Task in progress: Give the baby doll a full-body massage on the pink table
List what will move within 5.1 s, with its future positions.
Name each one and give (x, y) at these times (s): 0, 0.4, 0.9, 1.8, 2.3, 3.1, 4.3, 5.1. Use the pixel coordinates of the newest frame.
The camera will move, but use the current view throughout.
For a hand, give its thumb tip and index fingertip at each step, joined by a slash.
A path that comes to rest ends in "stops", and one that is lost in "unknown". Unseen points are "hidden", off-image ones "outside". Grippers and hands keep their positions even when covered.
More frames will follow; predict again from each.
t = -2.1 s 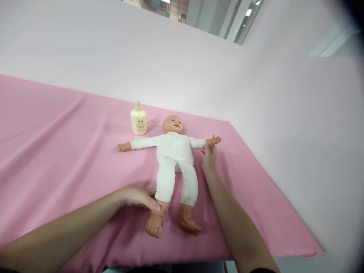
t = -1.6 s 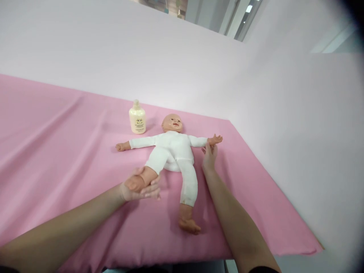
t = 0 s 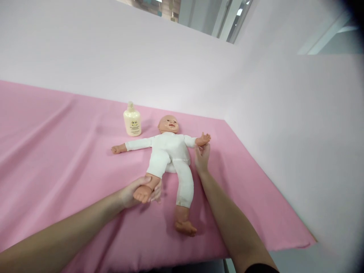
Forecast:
left hand: (154, 181)/(150, 188) (155, 172)/(153, 182) (152, 194)/(158, 203) (142, 180)/(149, 194) (153, 166)/(154, 180) (154, 200)/(163, 208) (154, 216)/(163, 214) (152, 164)/(154, 178)
right hand: (196, 146)/(200, 140) (180, 155)/(179, 148) (196, 145)/(200, 140) (196, 144)/(204, 135) (181, 153)/(181, 145) unknown

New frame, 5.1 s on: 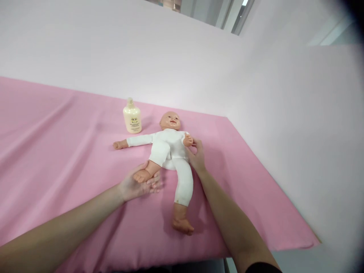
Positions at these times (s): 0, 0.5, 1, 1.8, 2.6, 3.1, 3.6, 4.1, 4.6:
left hand: (151, 161)/(153, 175) (152, 165)/(157, 180) (155, 201)/(162, 204) (151, 162)/(154, 177) (157, 196)/(164, 201) unknown
right hand: (186, 147)/(189, 139) (183, 149)/(184, 140) (206, 141)/(207, 138) (182, 150)/(184, 142) (202, 141)/(204, 139) (197, 143)/(201, 138) (185, 149)/(188, 141) (196, 143)/(200, 136) (192, 145)/(196, 139)

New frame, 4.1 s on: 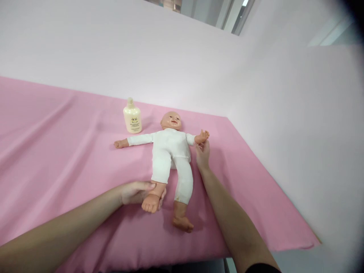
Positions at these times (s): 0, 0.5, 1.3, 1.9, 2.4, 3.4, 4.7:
left hand: (155, 185)/(162, 198) (155, 184)/(162, 198) (152, 181)/(161, 196) (151, 177)/(160, 192) (155, 165)/(161, 182) (154, 184)/(163, 198) (151, 177)/(160, 193)
right hand: (195, 142)/(200, 136) (192, 145)/(196, 138) (200, 142)/(203, 139) (203, 142)/(206, 138) (182, 150)/(182, 143) (202, 141)/(205, 139) (198, 142)/(202, 137)

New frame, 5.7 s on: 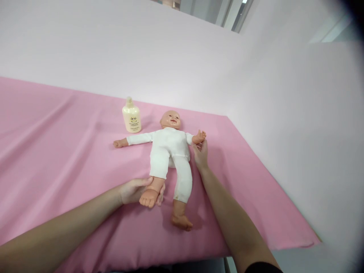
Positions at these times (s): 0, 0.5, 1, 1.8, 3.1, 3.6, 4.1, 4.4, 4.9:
right hand: (192, 142)/(197, 136) (187, 146)/(192, 138) (187, 146)/(191, 139) (202, 142)/(205, 137) (185, 147)/(188, 139) (192, 143)/(197, 136) (186, 147)/(190, 139) stops

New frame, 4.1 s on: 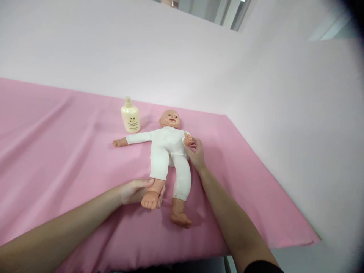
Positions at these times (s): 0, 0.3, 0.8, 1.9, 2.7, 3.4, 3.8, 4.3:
left hand: (153, 180)/(161, 195) (155, 184)/(163, 195) (155, 183)/(163, 196) (150, 170)/(157, 187) (153, 166)/(158, 183) (154, 181)/(162, 195) (153, 171)/(160, 189) (154, 172)/(161, 190)
right hand: (186, 146)/(189, 138) (185, 146)/(189, 138) (186, 146)/(190, 138) (187, 145)/(190, 137) (181, 148)/(180, 140) (199, 140)/(204, 135) (185, 146)/(187, 138) (184, 146)/(186, 139)

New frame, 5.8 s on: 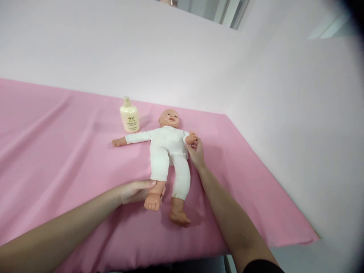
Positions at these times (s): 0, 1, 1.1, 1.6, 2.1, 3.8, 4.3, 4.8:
left hand: (156, 181)/(163, 193) (150, 169)/(157, 186) (149, 164)/(156, 183) (151, 164)/(159, 181) (156, 180)/(166, 190) (210, 132)/(207, 131) (209, 144)/(205, 143) (208, 145)/(208, 143)
right hand: (186, 144)/(191, 137) (185, 146)/(187, 137) (183, 147)/(184, 138) (181, 147)/(180, 140) (198, 139)/(204, 131) (210, 135)/(204, 133) stops

